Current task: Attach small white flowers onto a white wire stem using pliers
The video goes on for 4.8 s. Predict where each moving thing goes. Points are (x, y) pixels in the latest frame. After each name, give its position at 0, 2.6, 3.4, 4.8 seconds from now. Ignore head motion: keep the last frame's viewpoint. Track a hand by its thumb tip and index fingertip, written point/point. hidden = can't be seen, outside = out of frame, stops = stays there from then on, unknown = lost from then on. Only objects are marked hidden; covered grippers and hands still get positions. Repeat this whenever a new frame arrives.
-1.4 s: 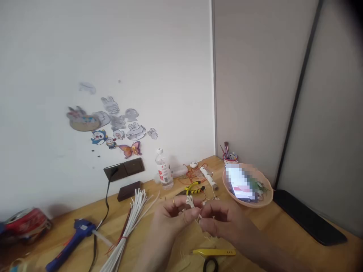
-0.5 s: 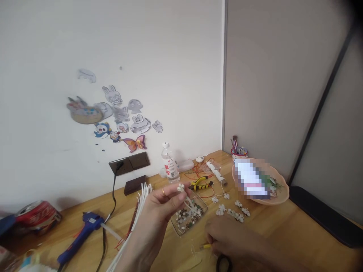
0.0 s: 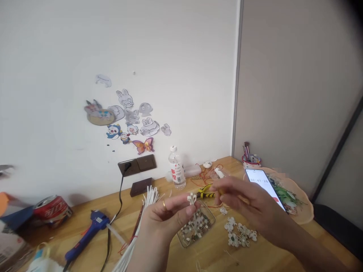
white cord flower ornament: (192, 200) (205, 231) (190, 215) (197, 220)
yellow tweezers: hidden (231, 214) hidden (229, 237)
left hand: (197, 206)/(194, 197) (207, 224)/(196, 216) (184, 204)/(184, 198) (192, 207)/(194, 195)
right hand: (222, 193)/(212, 190) (221, 215)/(214, 208) (225, 218)/(212, 215) (222, 237)/(216, 236)

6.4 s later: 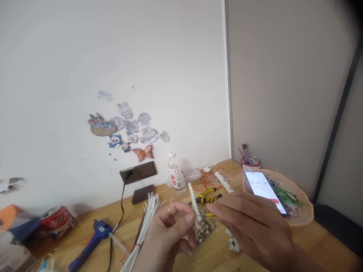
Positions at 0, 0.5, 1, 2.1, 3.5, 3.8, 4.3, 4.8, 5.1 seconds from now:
white cord flower ornament: (196, 208) (189, 210) (191, 210) (190, 209) (190, 210) (189, 210) (190, 211) (181, 197) (181, 201)
yellow tweezers: (212, 215) (204, 232) (204, 237) (206, 235) (205, 235) (205, 233) (216, 223) (201, 205) (196, 216)
left hand: (196, 210)/(192, 218) (193, 222)/(188, 231) (194, 219)/(187, 238) (195, 219)/(190, 234) (195, 216)/(189, 237) (195, 217)/(190, 237) (202, 222)/(198, 233) (190, 203)/(187, 211) (189, 208)/(185, 218)
right hand: (223, 215)/(210, 211) (222, 234)/(203, 224) (224, 238)/(205, 229) (222, 238)/(206, 229) (222, 236)/(203, 227) (217, 234)/(206, 229) (214, 222)/(221, 238) (213, 211)/(203, 201) (221, 226)/(202, 213)

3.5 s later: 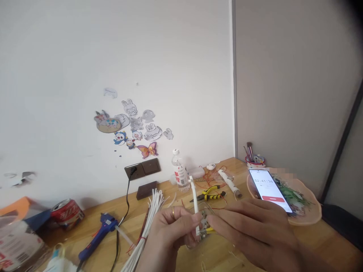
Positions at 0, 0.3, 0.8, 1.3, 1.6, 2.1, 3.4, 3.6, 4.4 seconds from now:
white cord flower ornament: (196, 206) (195, 205) (196, 206) (186, 193) (187, 197) (188, 200) (217, 210) (222, 220) (192, 195)
yellow tweezers: (211, 230) (211, 228) (222, 219) (207, 201) (201, 211) (209, 217) (228, 219) (234, 225) (206, 200)
left hand: (201, 211)/(195, 231) (201, 212)/(196, 231) (208, 217)/(204, 228) (195, 199)/(193, 207) (195, 204)/(191, 213) (195, 207)/(195, 214) (212, 217)/(220, 219) (213, 220)/(220, 222) (199, 199)/(195, 202)
right hand: (228, 231)/(209, 222) (223, 229)/(212, 224) (219, 217)/(226, 234) (219, 207)/(209, 197) (227, 222)/(208, 209) (220, 213)/(210, 211) (226, 211)/(231, 233) (224, 213)/(229, 236) (223, 203)/(212, 201)

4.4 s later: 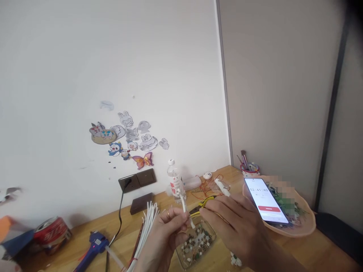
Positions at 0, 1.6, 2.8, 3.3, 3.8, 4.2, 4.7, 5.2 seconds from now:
white cord flower ornament: (185, 209) (175, 209) (182, 233) (187, 225) (179, 218) (173, 213) (179, 216) (177, 230)
yellow tweezers: (198, 214) (195, 224) (203, 234) (206, 230) (204, 227) (194, 237) (197, 217) (200, 223)
left hand: (191, 213)/(188, 216) (181, 219)/(177, 216) (185, 232)/(184, 239) (192, 248)/(188, 238) unknown
right hand: (214, 217)/(204, 215) (212, 215)/(207, 223) (208, 230)/(202, 227) (210, 224)/(213, 246) (208, 227)/(206, 230) (194, 240)/(189, 222) (217, 222)/(200, 212) (215, 223)/(200, 217)

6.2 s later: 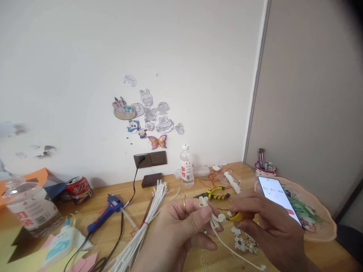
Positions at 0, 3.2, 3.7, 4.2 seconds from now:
white cord flower ornament: (213, 218) hidden hidden (241, 257)
yellow tweezers: (237, 217) (242, 212) (242, 222) (251, 249)
right hand: (235, 219)/(233, 212) (247, 211)/(246, 210) (241, 221)/(234, 220) (251, 243)/(240, 265)

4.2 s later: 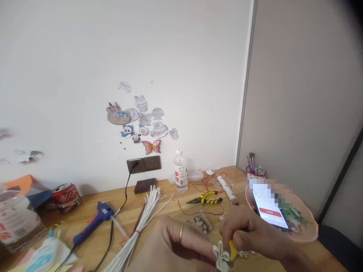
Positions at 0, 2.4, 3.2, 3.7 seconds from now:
white cord flower ornament: (221, 257) hidden (206, 217) (210, 220)
yellow tweezers: (233, 250) (233, 183) (227, 202) (241, 216)
right hand: (233, 243)/(224, 267) (233, 186)/(225, 195) (227, 205)/(218, 210) (223, 219)/(218, 218)

